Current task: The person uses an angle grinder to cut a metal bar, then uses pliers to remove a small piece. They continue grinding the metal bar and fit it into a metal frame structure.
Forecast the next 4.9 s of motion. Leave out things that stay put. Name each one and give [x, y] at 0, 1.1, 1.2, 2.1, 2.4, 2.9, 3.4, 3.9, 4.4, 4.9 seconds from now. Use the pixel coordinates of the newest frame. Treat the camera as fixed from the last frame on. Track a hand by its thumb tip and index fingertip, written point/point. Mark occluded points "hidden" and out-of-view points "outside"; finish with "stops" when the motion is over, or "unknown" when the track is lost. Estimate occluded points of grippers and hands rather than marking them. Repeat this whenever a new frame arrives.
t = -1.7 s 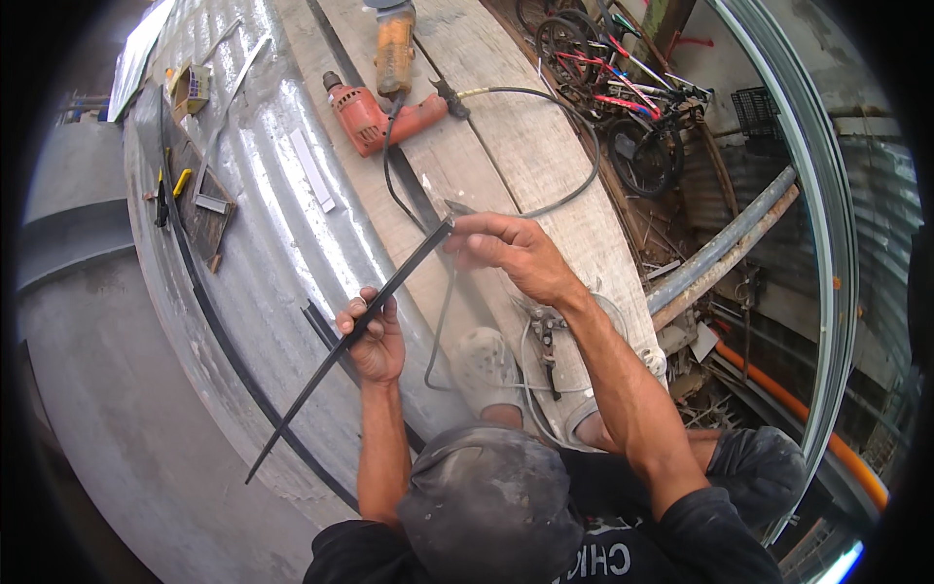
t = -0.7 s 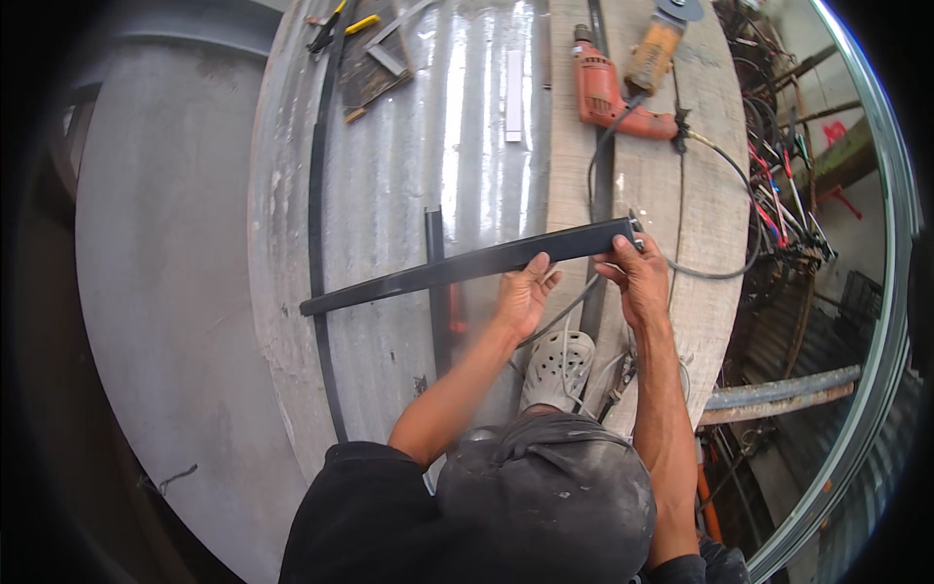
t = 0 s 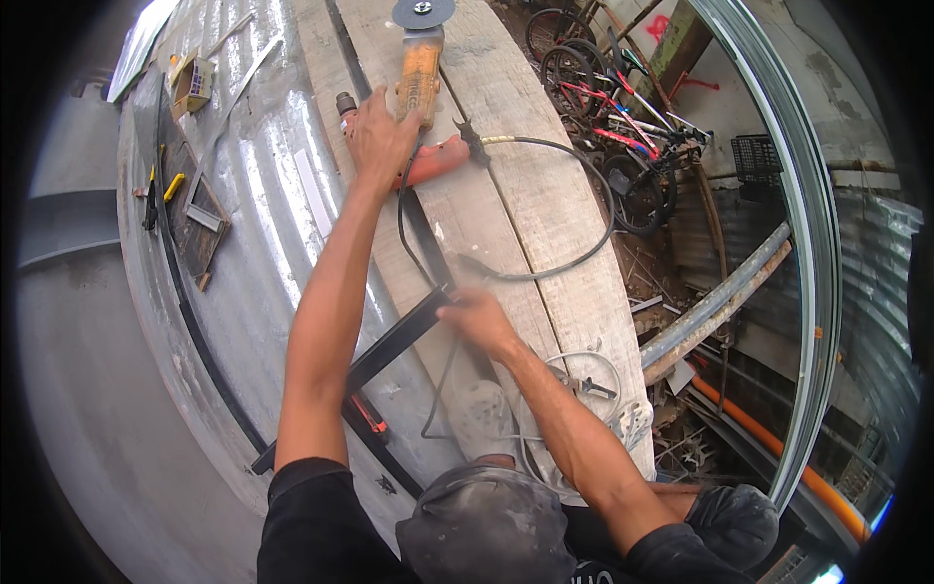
yellow angle grinder: [420, 66] [660, 131] [692, 176] [668, 339] [672, 333] [673, 303] [660, 317] [665, 324] [662, 320] [659, 318]
left hand: [426, 110]/[385, 92] [695, 158]/[678, 139] [717, 221]/[703, 195] [634, 397]/[626, 333] [612, 413]/[610, 345] [621, 379]/[611, 311] [616, 384]/[610, 318] [597, 390]/[610, 325] [607, 373]/[619, 330] [570, 367]/[576, 324]
right hand: [442, 310]/[445, 304] [570, 344]/[568, 313] [673, 317]/[658, 295] [672, 323]/[644, 304] [681, 317]/[656, 301] [679, 287]/[657, 270] [675, 292]/[652, 281] [684, 299]/[654, 282] [686, 300]/[661, 284] [676, 295]/[653, 289]

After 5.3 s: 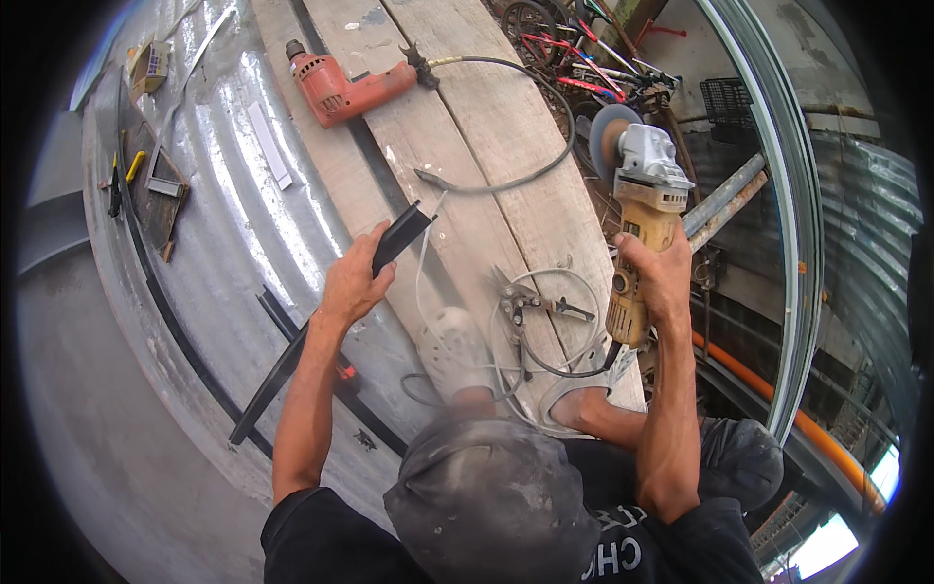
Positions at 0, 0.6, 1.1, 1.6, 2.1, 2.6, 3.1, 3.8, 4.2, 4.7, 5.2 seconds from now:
dark grey metal channel bar: [309, 333] [341, 324] [346, 326] [347, 326] [347, 324] [345, 324] [342, 322] stops
yellow angle grinder: [644, 226] [592, 244] [576, 253] [570, 254] [567, 252] [565, 253] [565, 253] [569, 252] [566, 253] [572, 251] [564, 254]
left hand: [394, 270]/[382, 225] [450, 251]/[430, 222] [452, 259]/[431, 221] [452, 261]/[430, 222] [450, 260]/[430, 220] [450, 259]/[429, 221] [446, 258]/[426, 221] [449, 259]/[429, 218] [448, 258]/[429, 219] stops
right hand: [622, 235]/[639, 214] [580, 283]/[610, 230] [569, 289]/[592, 242] [565, 292]/[588, 239] stops

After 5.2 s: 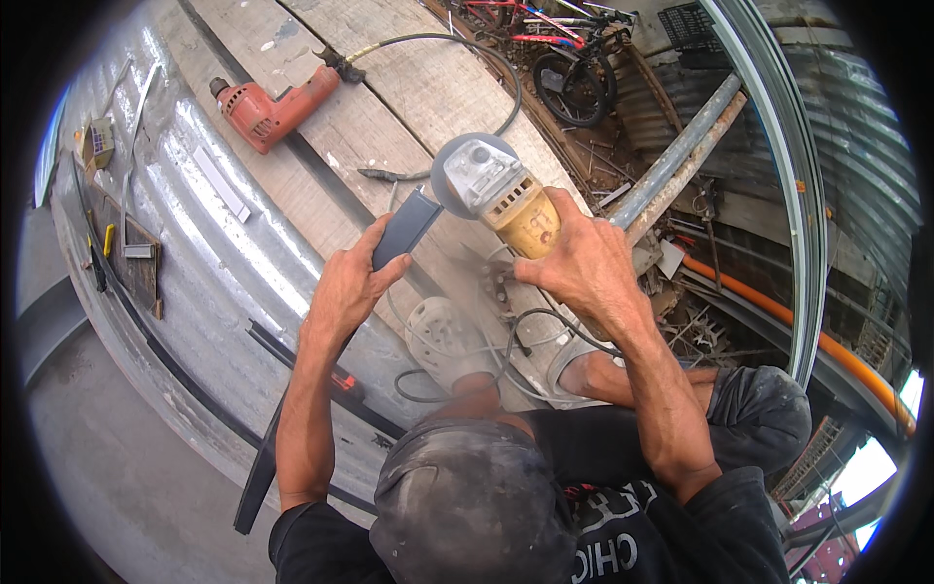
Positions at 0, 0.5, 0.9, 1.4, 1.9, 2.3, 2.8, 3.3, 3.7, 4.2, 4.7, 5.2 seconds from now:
dark grey metal channel bar: [321, 342] [323, 340] [320, 341] [318, 341] [318, 343] [318, 343] [314, 343] [296, 345] [296, 346] [298, 343] [300, 344] [308, 349]
left hand: [411, 260]/[386, 225] [413, 258]/[386, 223] [408, 259]/[383, 221] [407, 259]/[383, 220] [407, 258]/[379, 223] [408, 256]/[381, 224] [403, 261]/[380, 225] [399, 276]/[382, 234] [401, 276]/[383, 236] [405, 277]/[387, 234] [406, 278]/[389, 237] [397, 280]/[388, 243]
right hand: [530, 266]/[550, 201] [531, 266]/[549, 207] [531, 266]/[550, 210] [530, 266]/[548, 207] [531, 265]/[549, 209] [530, 265]/[546, 207] [532, 263]/[551, 199] [521, 263]/[539, 200] [517, 265]/[530, 198] [515, 265]/[530, 196] [518, 264]/[535, 196] [523, 260]/[538, 193]

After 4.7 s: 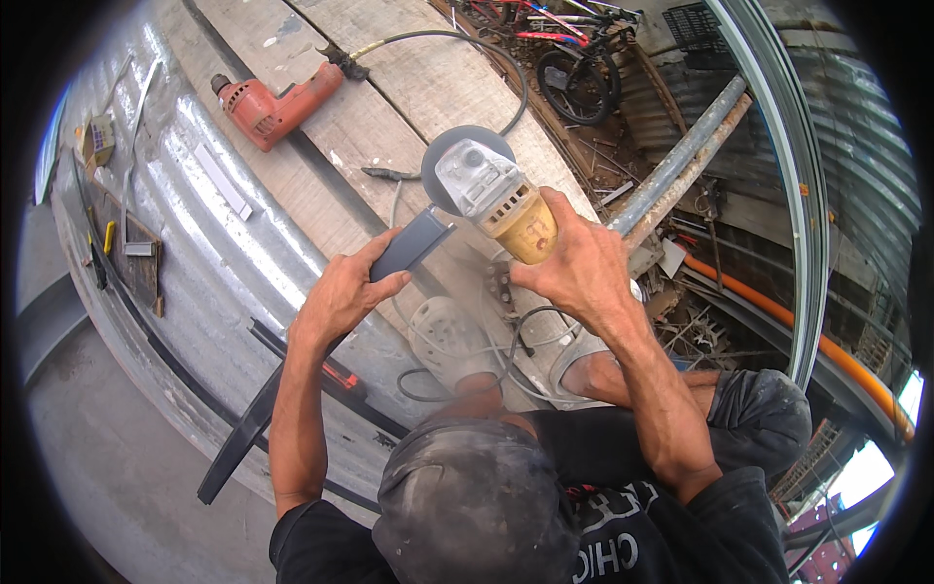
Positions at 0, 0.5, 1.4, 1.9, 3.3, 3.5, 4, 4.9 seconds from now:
dark grey metal channel bar: [304, 345] [312, 349] [347, 355] [349, 361] [230, 304] [233, 308] [248, 320] [253, 319]
left hand: [410, 278]/[393, 236] [401, 280]/[392, 242] [361, 255]/[403, 267] [361, 265]/[390, 274] [316, 243]/[312, 232] [321, 234]/[326, 222] [341, 234]/[350, 219] [355, 232]/[357, 215]
right hand: [523, 266]/[541, 197] [529, 262]/[545, 194] [520, 269]/[537, 207] [529, 258]/[554, 193] [526, 269]/[551, 203] [509, 261]/[536, 184] [499, 256]/[529, 186] [499, 258]/[526, 187]

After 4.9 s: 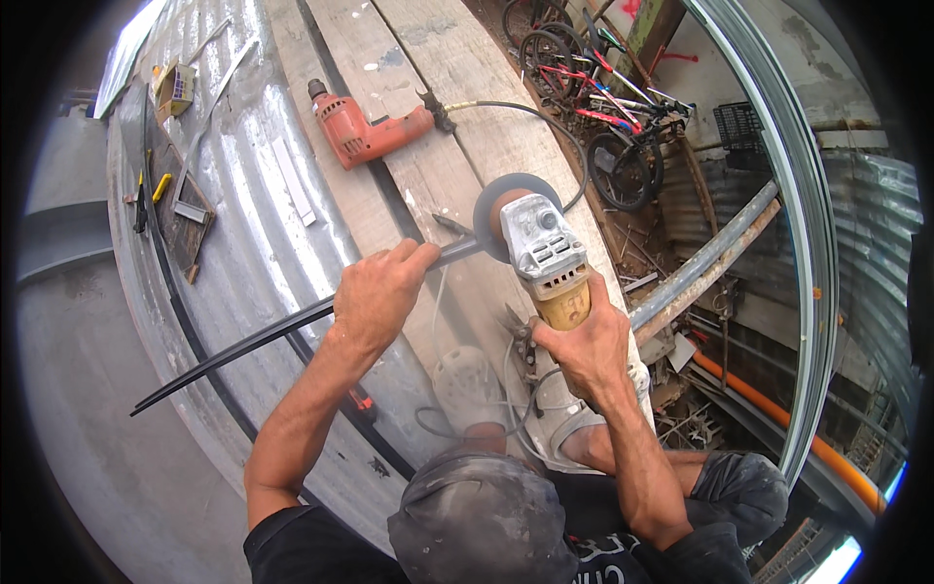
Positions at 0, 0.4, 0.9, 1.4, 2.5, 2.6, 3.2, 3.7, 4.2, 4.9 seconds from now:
dark grey metal channel bar: [304, 317] [305, 316] [305, 316] [323, 340] [300, 317] [295, 310] [296, 303] [298, 303] [299, 304] [287, 344]
yellow angle grinder: [558, 288] [559, 287] [558, 288] [584, 280] [573, 288] [571, 289] [561, 298] [558, 296] [565, 297] [592, 290]
left hand: [419, 269]/[425, 254] [414, 269]/[425, 255] [420, 270]/[426, 257] [415, 309]/[397, 265] [429, 257]/[413, 257] [430, 256]/[414, 254] [434, 258]/[418, 257] [441, 258]/[422, 257] [434, 259]/[418, 259] [382, 278]/[366, 275]
right hand: [541, 321]/[574, 266] [544, 320]/[577, 265] [543, 321]/[574, 266] [565, 310]/[601, 268] [558, 318]/[590, 277] [557, 321]/[588, 277] [553, 328]/[576, 281] [550, 329]/[574, 283] [554, 326]/[579, 280] [577, 303]/[590, 272]

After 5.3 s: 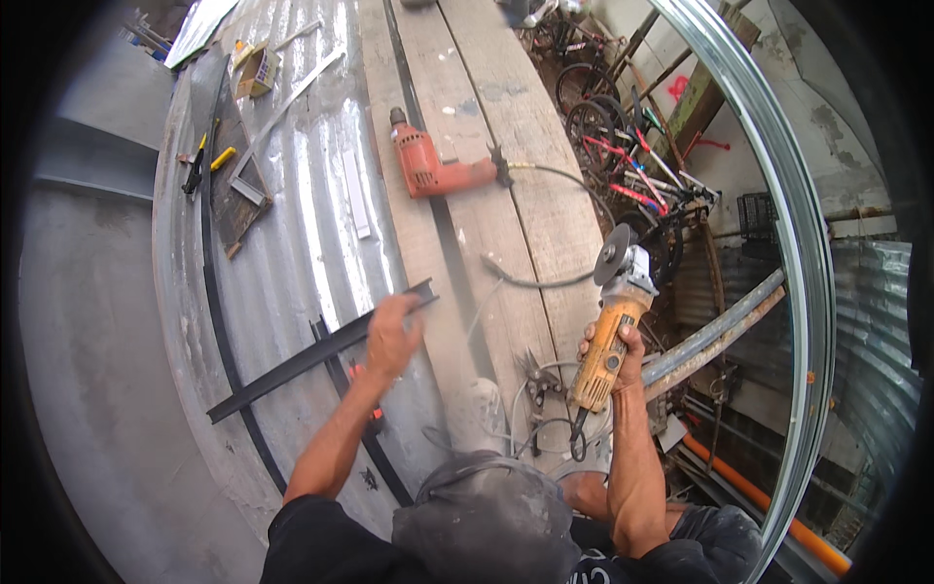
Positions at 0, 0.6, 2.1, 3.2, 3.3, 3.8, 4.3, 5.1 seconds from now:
dark grey metal channel bar: [324, 349] [309, 359] [312, 351] [253, 385] [262, 385] [425, 476] [405, 581] [683, 550]
yellow angle grinder: [614, 327] [604, 292] [539, 272] [537, 256] [534, 259] [585, 305] stops
left hand: [428, 321]/[423, 305] [556, 363]/[575, 335] [400, 307]/[390, 289] [340, 266]/[333, 275] [355, 241]/[345, 255] [468, 261]/[426, 261] [469, 310]/[433, 310] [711, 251]/[690, 227]
right hand: [624, 325]/[596, 319] [629, 294]/[596, 269] [524, 293]/[530, 270] [545, 287]/[565, 250] [561, 271]/[581, 242] [578, 191]/[554, 161] [537, 192]/[537, 182] [745, 182]/[739, 177]

